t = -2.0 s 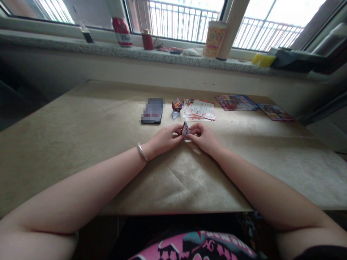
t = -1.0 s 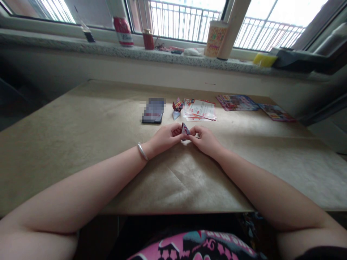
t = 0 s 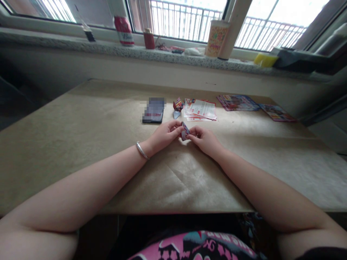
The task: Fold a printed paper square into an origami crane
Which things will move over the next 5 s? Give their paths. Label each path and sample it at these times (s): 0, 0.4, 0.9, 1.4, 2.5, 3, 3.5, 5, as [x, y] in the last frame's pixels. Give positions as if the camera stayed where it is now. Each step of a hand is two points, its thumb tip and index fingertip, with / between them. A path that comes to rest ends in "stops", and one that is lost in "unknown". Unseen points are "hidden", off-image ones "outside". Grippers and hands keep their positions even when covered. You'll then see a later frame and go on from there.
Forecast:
left hand: [187, 129]/[185, 131] [189, 136]/[187, 131] [188, 136]/[184, 133] [188, 135]/[185, 131] [183, 134]/[186, 131] [182, 135]/[187, 132] [184, 134]/[183, 131] [186, 129]/[183, 135]
right hand: [187, 136]/[187, 136] [188, 133]/[192, 132] [186, 138]/[188, 135] [187, 138]/[187, 134] [190, 135]/[187, 136] [190, 135]/[188, 137] [191, 135]/[192, 135] [184, 141]/[186, 143]

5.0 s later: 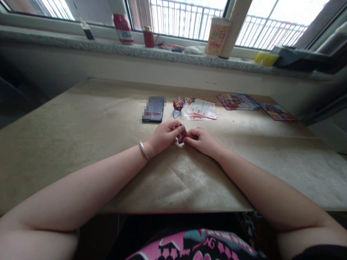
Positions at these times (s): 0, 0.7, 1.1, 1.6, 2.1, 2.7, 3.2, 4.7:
partly folded printed paper crane: [182, 135] [186, 128] [187, 127] [183, 133] [184, 141] [186, 141] [185, 141] [186, 136]
left hand: [186, 129]/[184, 134] [185, 133]/[185, 133] [186, 136]/[185, 136] [186, 130]/[184, 132] [189, 136]/[186, 140] [191, 140]/[187, 145] [192, 140]/[185, 144] [190, 137]/[187, 140]
right hand: [184, 140]/[186, 142] [185, 135]/[189, 139] [187, 134]/[194, 138] [186, 140]/[189, 142] [189, 134]/[186, 131] [190, 137]/[191, 136] [192, 138]/[192, 139] [192, 134]/[193, 136]

